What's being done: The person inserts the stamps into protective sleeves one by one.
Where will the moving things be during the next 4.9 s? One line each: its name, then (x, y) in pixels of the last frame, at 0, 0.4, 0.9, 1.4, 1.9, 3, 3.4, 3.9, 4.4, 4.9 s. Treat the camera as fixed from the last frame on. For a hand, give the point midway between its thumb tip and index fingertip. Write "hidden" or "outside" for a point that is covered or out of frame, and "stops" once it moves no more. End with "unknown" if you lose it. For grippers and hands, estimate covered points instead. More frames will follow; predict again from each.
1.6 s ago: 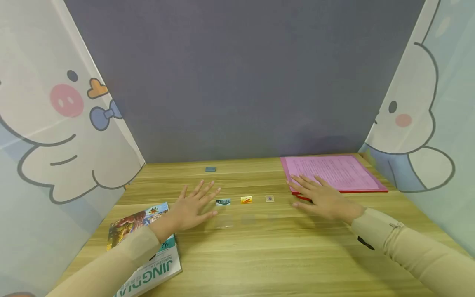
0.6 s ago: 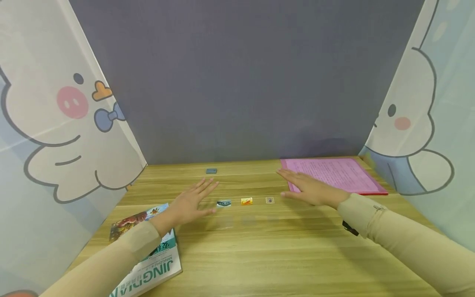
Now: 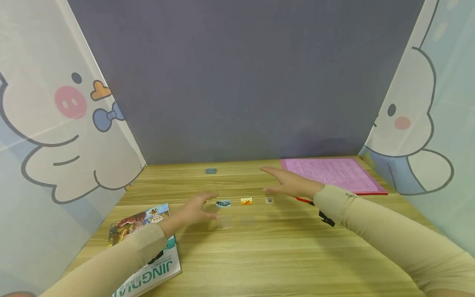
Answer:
blue-green stamp: (223, 203) (223, 203) (223, 203) (223, 203) (223, 204) (222, 203) (221, 203) (221, 205) (220, 200) (224, 192)
clear plastic sleeve: (224, 223) (224, 223) (224, 223) (224, 223) (224, 223) (226, 222) (227, 222) (225, 223) (223, 215) (226, 203)
left hand: (216, 209) (218, 218) (220, 223) (220, 227) (219, 228) (219, 228) (219, 229) (218, 228) (219, 221) (221, 206)
right hand: (260, 180) (248, 181) (237, 184) (227, 197) (223, 204) (223, 207) (222, 208) (221, 210) (221, 206) (224, 196)

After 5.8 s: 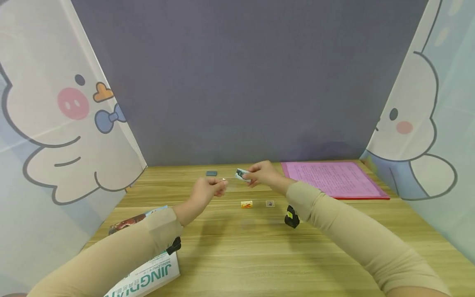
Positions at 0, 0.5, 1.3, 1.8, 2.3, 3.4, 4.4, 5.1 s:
blue-green stamp: (243, 175) (249, 172) (256, 169) (256, 169) (257, 170) (257, 175) (253, 179) (253, 180)
clear plastic sleeve: (229, 182) (235, 178) (242, 175) (242, 175) (244, 175) (247, 177) (249, 179) (250, 180)
left hand: (226, 186) (230, 177) (238, 176) (239, 176) (240, 177) (242, 177) (245, 178) (246, 179)
right hand: (242, 178) (249, 176) (256, 173) (257, 174) (256, 175) (258, 180) (255, 184) (254, 183)

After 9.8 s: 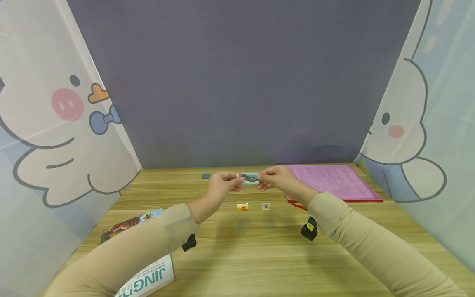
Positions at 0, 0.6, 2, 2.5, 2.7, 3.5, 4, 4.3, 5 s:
blue-green stamp: (250, 178) (250, 178) (244, 178) (241, 179) (238, 179) (228, 191) (222, 202) (220, 208) (218, 216)
clear plastic sleeve: (249, 178) (250, 178) (244, 178) (241, 179) (238, 179) (228, 191) (222, 202) (220, 208) (218, 216)
left hand: (243, 179) (241, 180) (236, 181) (233, 181) (229, 181) (218, 194) (213, 206) (211, 213) (209, 221)
right hand: (257, 181) (256, 181) (253, 178) (249, 178) (245, 179) (233, 189) (228, 202) (226, 209) (225, 218)

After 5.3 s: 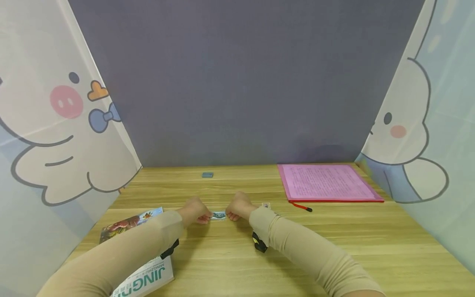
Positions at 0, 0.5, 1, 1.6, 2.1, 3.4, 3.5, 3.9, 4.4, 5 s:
yellow-orange stamp: (243, 207) (243, 207) (243, 207) (243, 207) (243, 207) (243, 207) (243, 207) (244, 206) (244, 202) (248, 187)
clear plastic sleeve: (243, 226) (243, 226) (243, 226) (243, 226) (243, 226) (243, 226) (243, 226) (245, 227) (241, 220) (243, 201)
left hand: (209, 220) (208, 220) (208, 220) (207, 221) (216, 219) (240, 231) (240, 231) (240, 233) (237, 229) (240, 203)
right hand: (225, 217) (226, 217) (224, 218) (227, 212) (237, 202) (245, 211) (245, 211) (245, 211) (246, 209) (251, 192)

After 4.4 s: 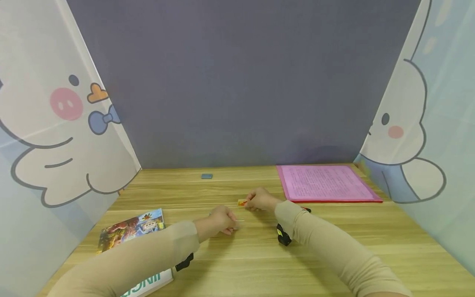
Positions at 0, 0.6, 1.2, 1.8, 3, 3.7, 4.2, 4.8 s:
yellow-orange stamp: (243, 202) (247, 187) (251, 175) (251, 171) (248, 175) (248, 178) stops
clear plastic sleeve: (240, 221) (242, 201) (238, 179) (240, 175) (240, 174) (243, 177) stops
left hand: (236, 230) (239, 203) (235, 182) (236, 179) stops
right hand: (245, 210) (250, 192) (253, 182) (253, 178) (250, 184) (251, 188) (251, 187) (249, 182)

